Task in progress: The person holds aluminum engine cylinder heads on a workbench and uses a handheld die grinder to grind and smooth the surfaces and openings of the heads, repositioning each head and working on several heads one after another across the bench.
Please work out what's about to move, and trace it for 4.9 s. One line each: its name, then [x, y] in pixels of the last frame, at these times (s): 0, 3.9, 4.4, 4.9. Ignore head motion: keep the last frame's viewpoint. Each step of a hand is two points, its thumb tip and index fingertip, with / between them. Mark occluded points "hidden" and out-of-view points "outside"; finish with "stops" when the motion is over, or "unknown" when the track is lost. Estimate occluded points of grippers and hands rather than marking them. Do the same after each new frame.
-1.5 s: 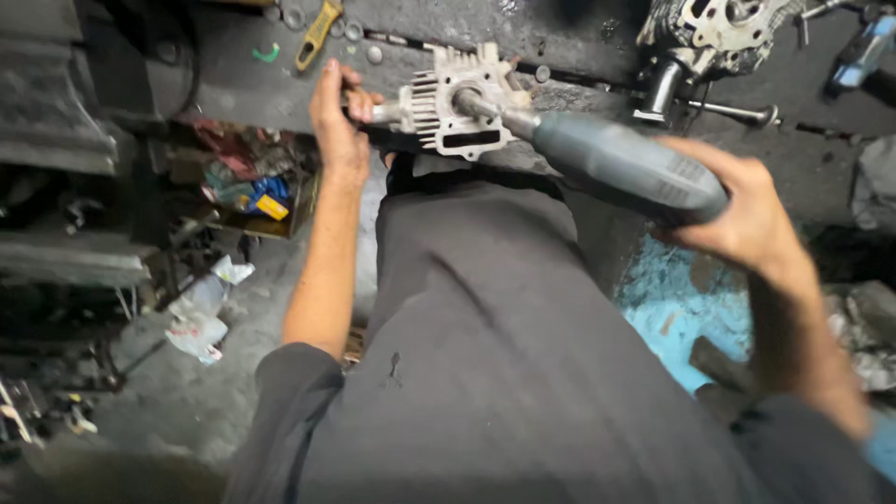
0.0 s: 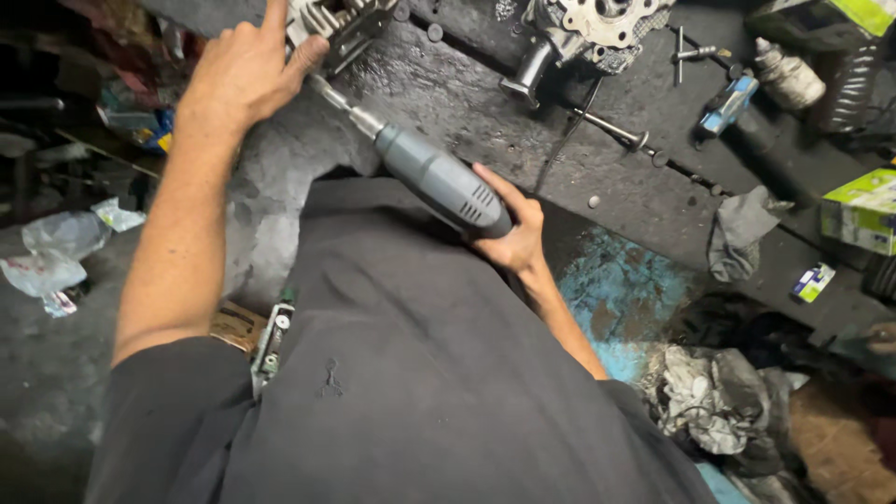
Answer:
gray electric drill with grinding bit: [437, 179] [450, 159] [413, 150] [382, 160]
finned aluminum cylinder head with intake pipe: [336, 22] hidden hidden [291, 10]
right hand: [469, 230]/[482, 167] [443, 232]/[452, 188] [422, 218]/[438, 168] [400, 219]/[423, 159]

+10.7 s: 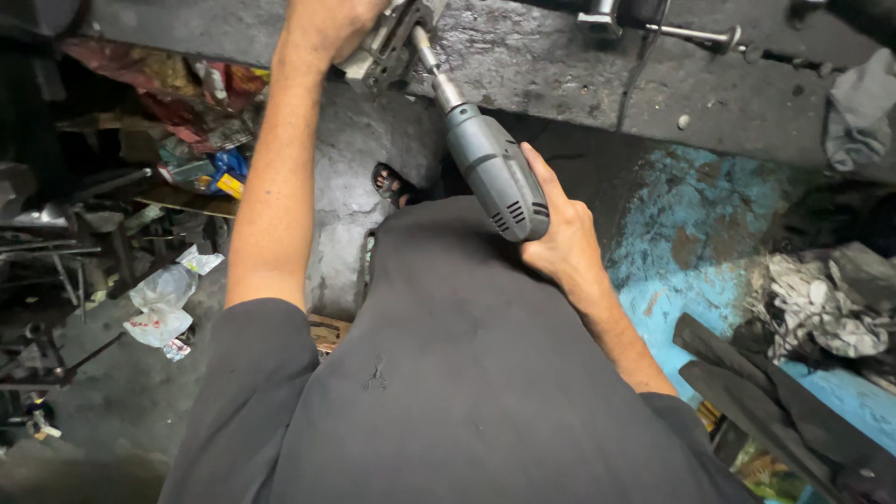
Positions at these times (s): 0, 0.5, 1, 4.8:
gray electric drill with grinding bit: [493, 168] [555, 145] [534, 159] [526, 182]
right hand: [516, 222]/[526, 140] [552, 216]/[592, 151] [543, 234]/[571, 170] [541, 257]/[572, 181]

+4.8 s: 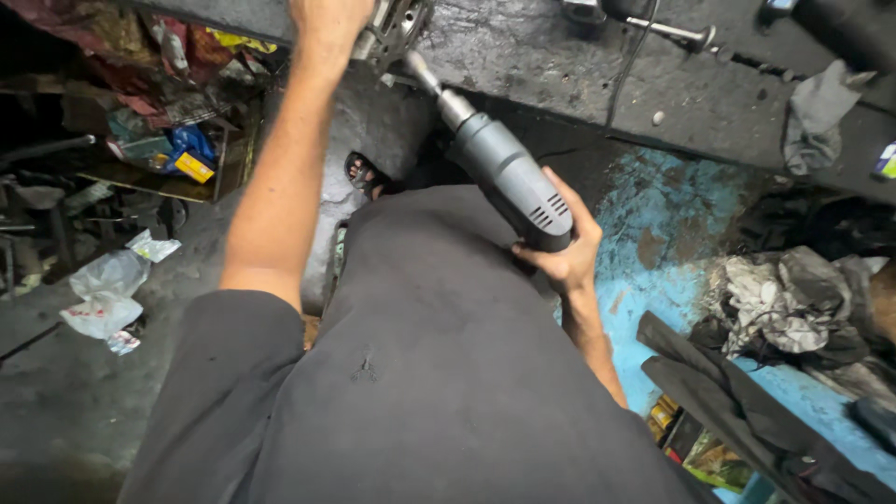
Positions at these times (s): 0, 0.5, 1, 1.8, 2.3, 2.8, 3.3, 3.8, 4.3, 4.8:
gray electric drill with grinding bit: [504, 171] [556, 70] outside [546, 125] [556, 135] [520, 110] [537, 125] [546, 118] [518, 128] [519, 123]
finned aluminum cylinder head with intake pipe: hidden [389, 25] [392, 8] [380, 3] outside outside outside stops
right hand: [517, 247]/[550, 171] [597, 166]/[591, 59] [618, 76]/outside [557, 217]/[565, 154] [556, 222]/[573, 177] [528, 198]/[557, 120] [532, 200]/[577, 124] [536, 183]/[565, 123] [507, 201]/[545, 131] [507, 191]/[532, 140]

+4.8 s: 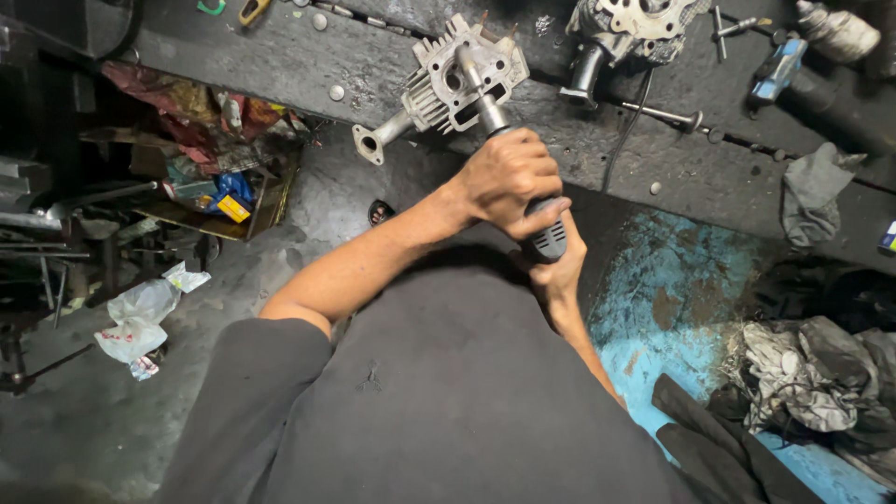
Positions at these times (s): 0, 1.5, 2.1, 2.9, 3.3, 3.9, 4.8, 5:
gray electric drill with grinding bit: [524, 188] [539, 176] [543, 177] [540, 176] [595, 174] [553, 181] [530, 189] [536, 184]
left hand: [559, 212]/[538, 198] [585, 179]/[556, 176] [593, 176]/[565, 174] [562, 165]/[558, 153] [382, 135]/[355, 98] [575, 234]/[593, 177] [566, 249]/[562, 189] [563, 253]/[562, 190]
right hand: [513, 248]/[537, 203] [535, 252]/[555, 182] [545, 252]/[562, 183] [545, 250]/[555, 194] [581, 257]/[597, 203] [546, 253]/[563, 209] [524, 238]/[542, 203] [526, 231]/[540, 201]

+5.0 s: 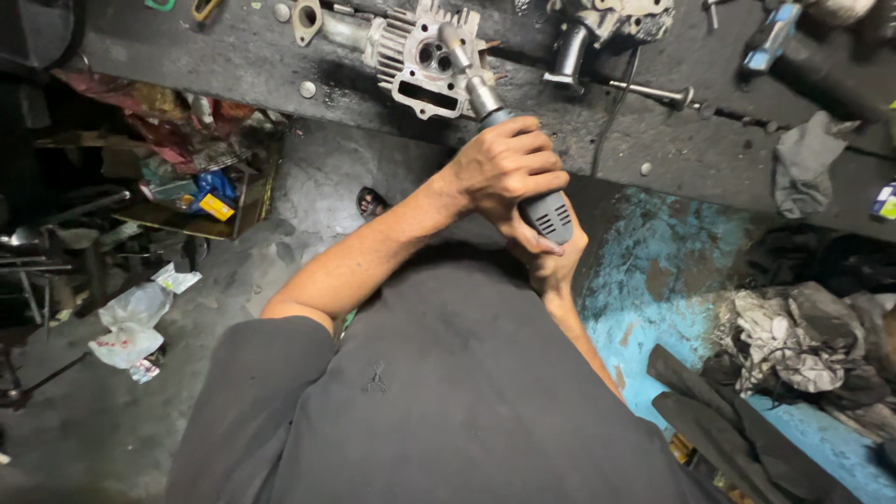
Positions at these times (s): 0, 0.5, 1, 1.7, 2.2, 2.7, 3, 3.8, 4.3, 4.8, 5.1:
gray electric drill with grinding bit: [524, 174] [519, 182] [514, 172] [511, 174] [525, 170] [511, 173] [503, 171] [531, 173] [507, 164] stops
left hand: [554, 244]/[551, 179] [552, 242]/[546, 183] [549, 243]/[545, 177] [548, 232]/[543, 172] [557, 238]/[551, 173] [556, 234]/[545, 172] [549, 238]/[538, 171] [356, 11]/outside [539, 208]/[546, 156] [538, 199]/[535, 163] [535, 187]/[534, 161]
right hand: [516, 221]/[529, 189] [523, 220]/[534, 187] [521, 215]/[530, 183] [514, 211]/[528, 178] [523, 215]/[535, 182] [516, 213]/[527, 181] [508, 214]/[523, 177] [518, 245]/[557, 180] [505, 229]/[536, 166] stops

